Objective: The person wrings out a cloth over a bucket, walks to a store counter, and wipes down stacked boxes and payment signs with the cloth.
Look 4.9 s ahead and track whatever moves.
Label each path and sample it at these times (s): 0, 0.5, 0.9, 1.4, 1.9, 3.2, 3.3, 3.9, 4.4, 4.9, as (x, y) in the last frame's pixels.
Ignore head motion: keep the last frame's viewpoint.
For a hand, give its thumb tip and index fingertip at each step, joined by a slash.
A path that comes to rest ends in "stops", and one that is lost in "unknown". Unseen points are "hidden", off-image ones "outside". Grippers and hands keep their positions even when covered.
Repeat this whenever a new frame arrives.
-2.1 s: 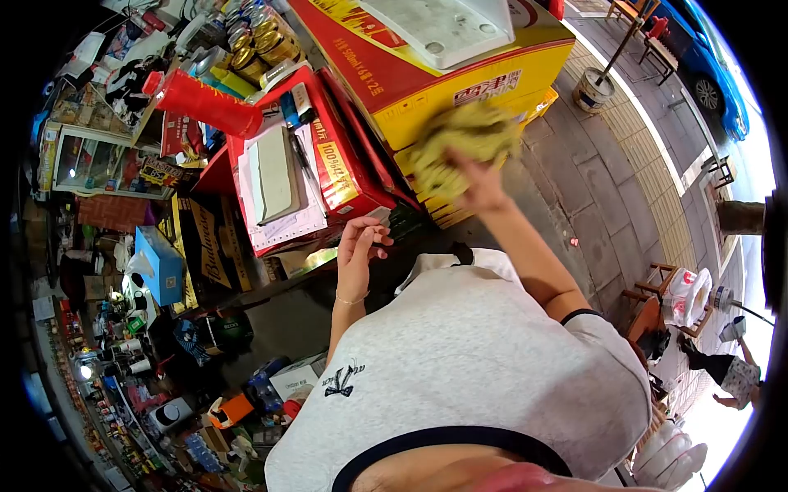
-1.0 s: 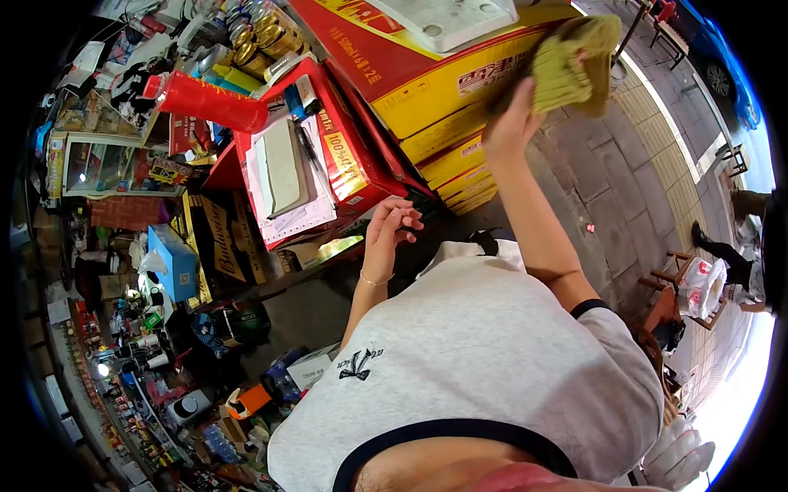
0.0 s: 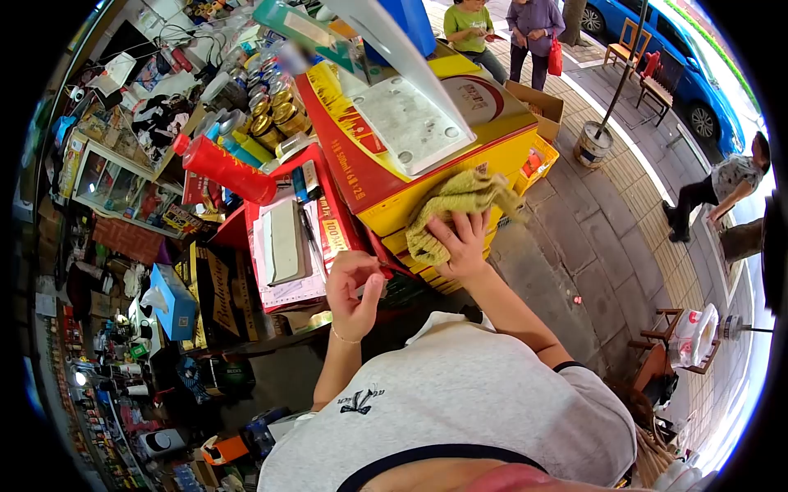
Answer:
yellow-green cloth: (458, 207) (512, 174) (517, 173) (517, 176) (527, 186) (418, 7) (375, 16) (408, 110) (367, 78) (310, 57)
white-framed QR payment stand: (404, 76) (404, 76) (404, 76) (394, 59) (384, 59) (367, 82) (360, 93) (372, 62) (390, 15) (377, 81)
left hand: (378, 272)/(370, 258) (380, 162)/(312, 96) (373, 78)/(252, 12) (416, 41)/outside (371, 53)/outside (367, 206)/(345, 202) (366, 204)/(343, 201) (366, 205)/(343, 200) (363, 199)/(344, 193) (364, 193)/(345, 190)
right hand: (438, 236)/(443, 203) (475, 201)/(492, 166) (482, 201)/(495, 164) (483, 204)/(493, 167) (488, 217)/(501, 180) (389, 0)/outside (334, 33)/outside (416, 190)/(336, 154) (352, 182)/(270, 146) (292, 104)/(218, 57)

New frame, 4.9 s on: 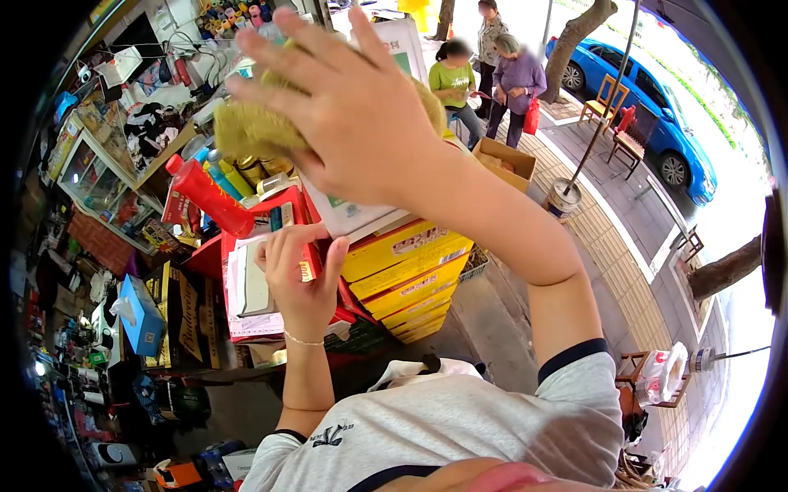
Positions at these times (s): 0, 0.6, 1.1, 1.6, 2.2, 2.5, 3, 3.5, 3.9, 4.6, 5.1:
yellow-green cloth: (314, 111) (318, 128) (392, 85) (342, 142) (408, 237) (446, 238) (377, 237) (431, 248) (382, 259) (391, 255) (362, 272)
white-framed QR payment stand: (363, 135) (363, 139) (372, 137) (372, 164) (382, 144) (383, 150) (377, 143) (382, 146) (380, 146) stops
left hand: (341, 236)/(325, 231) (342, 248)/(325, 244) (341, 255)/(326, 251) (341, 258)/(325, 255) (345, 260)/(329, 251) (346, 262)/(331, 253) (339, 262)/(326, 247) (341, 258)/(330, 247) (336, 258)/(329, 244) stops
right hand: (292, 149)/(240, 94) (316, 165)/(254, 118) (411, 101)/(360, 59) (345, 152)/(298, 123) (411, 258)/(355, 247) (424, 263)/(407, 229) (384, 253)/(336, 235) (429, 264)/(404, 238) (381, 274)/(356, 250) (389, 271)/(365, 241) (366, 279)/(350, 253)

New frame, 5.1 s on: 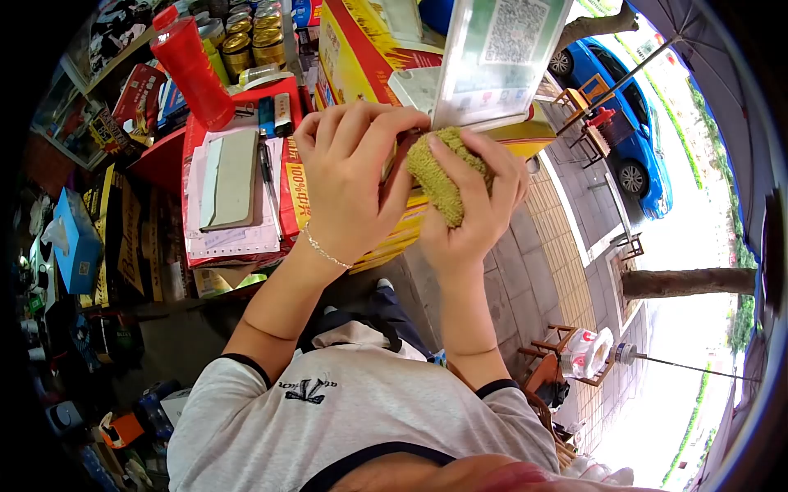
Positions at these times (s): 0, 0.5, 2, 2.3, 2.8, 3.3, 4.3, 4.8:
yellow-green cloth: (449, 170) (603, 157) (619, 36) (602, 77) (642, 88) outside (646, 59) (538, 56)
white-framed QR payment stand: (505, 43) (510, 22) (507, 5) (509, 2) (500, 1) (500, 3) outside outside
left hand: (407, 142)/(419, 123) (431, 114)/(435, 100) (454, 100)/(444, 85) (458, 98)/(453, 84) (441, 97)/(433, 84) (447, 96)/(439, 88) (442, 91)/(439, 77) (442, 93)/(422, 56)
right hand: (447, 181)/(443, 140) (606, 158)/(619, 152) (603, 64)/(609, 35) (596, 102)/(597, 78) (683, 123)/(660, 77) outside (638, 70)/(662, 50) (505, 84)/(546, 31)

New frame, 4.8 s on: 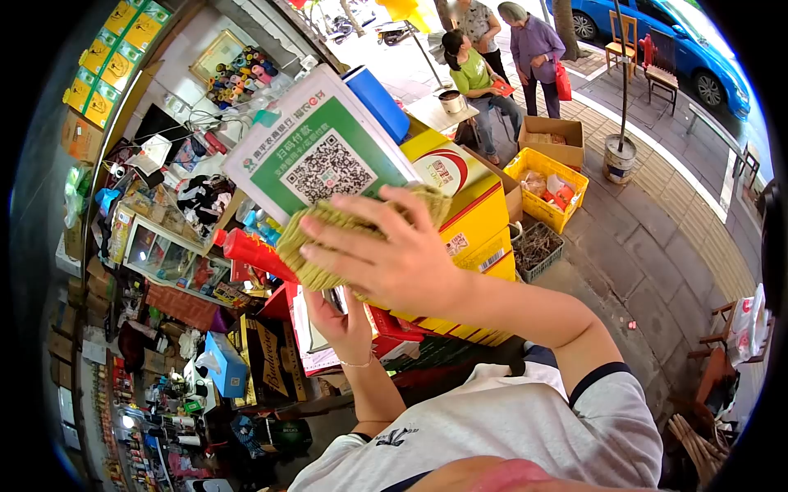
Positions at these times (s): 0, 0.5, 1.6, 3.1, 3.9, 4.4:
yellow-green cloth: (351, 234) (392, 168) (422, 238) (432, 218) (453, 233) (456, 237)
white-framed QR payment stand: (326, 170) (324, 173) (326, 196) (313, 249) (228, 395) (294, 328)
left hand: (350, 275)/(327, 262) (351, 271)/(342, 267) (328, 269)/(308, 248) (307, 303)/(310, 301) (259, 428)/(268, 423) (292, 363)/(291, 362)
right hand: (349, 268)/(314, 247) (394, 197)/(376, 155) (423, 244)/(417, 207) (436, 211)/(437, 190) (457, 236)/(470, 207) (460, 243)/(475, 213)

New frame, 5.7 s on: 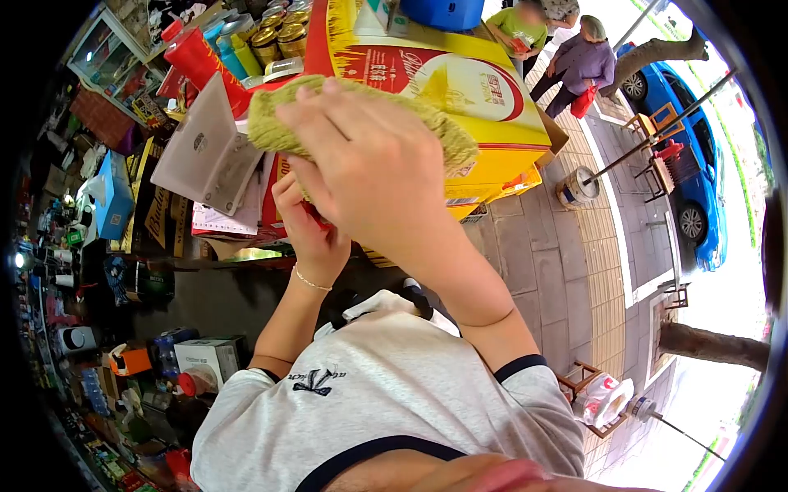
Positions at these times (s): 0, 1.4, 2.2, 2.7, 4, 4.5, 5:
yellow-green cloth: (357, 121) (337, 183) (547, 221) hidden (581, 201) (612, 200) outside
teal WeChat Pay QR sign: (382, 12) (382, 12) (382, 12) (382, 12) (329, 29) (344, 15) (370, 4)
left hand: (346, 195)/(311, 165) (312, 217)/(309, 197) (265, 91)/(259, 82) outside (319, 125)/(300, 96) (308, 126)/(292, 84) (320, 99)/(321, 50)
right hand: (313, 143)/(301, 100) (361, 201)/(346, 162) (578, 229)/(563, 203) unknown

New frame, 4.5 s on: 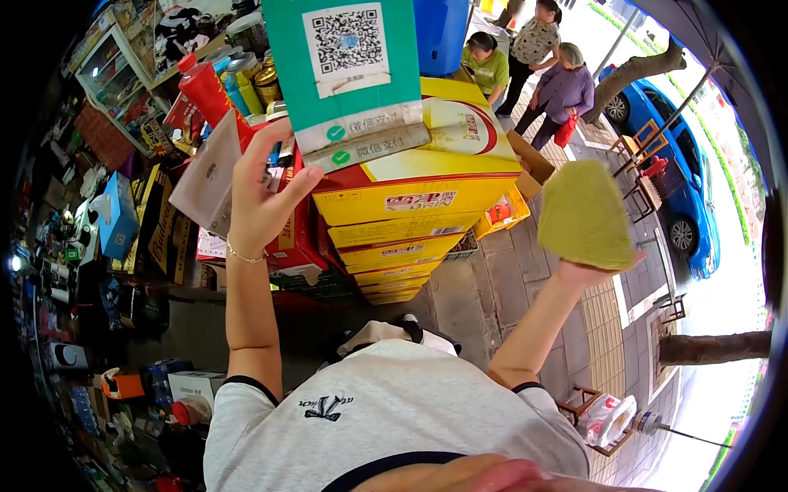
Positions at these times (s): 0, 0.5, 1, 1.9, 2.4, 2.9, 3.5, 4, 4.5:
yellow-green cloth: (586, 215) (526, 15) (391, 46) outside (369, 71) (345, 21) outside (386, 69) outside
teal WeChat Pay QR sign: (346, 64) (369, 52) (372, 3) (358, 62) (374, 30) (360, 54) (355, 53) (360, 24) (354, 50)
left hand: (316, 160)/(303, 123) (326, 137)/(326, 94) (310, 132)/(299, 88) (316, 130)/(314, 90) (319, 143)/(317, 105) (318, 145)/(313, 98) (315, 144)/(320, 104) (318, 140)/(317, 92) (318, 140)/(317, 100)
right hand: (633, 247)/(622, 205) (513, 6)/outside (341, 120)/(317, 36) (308, 10)/outside (349, 157)/(297, 116) (324, 99)/(265, 50) (383, 31)/outside (378, 154)/(324, 94) (346, 28)/outside

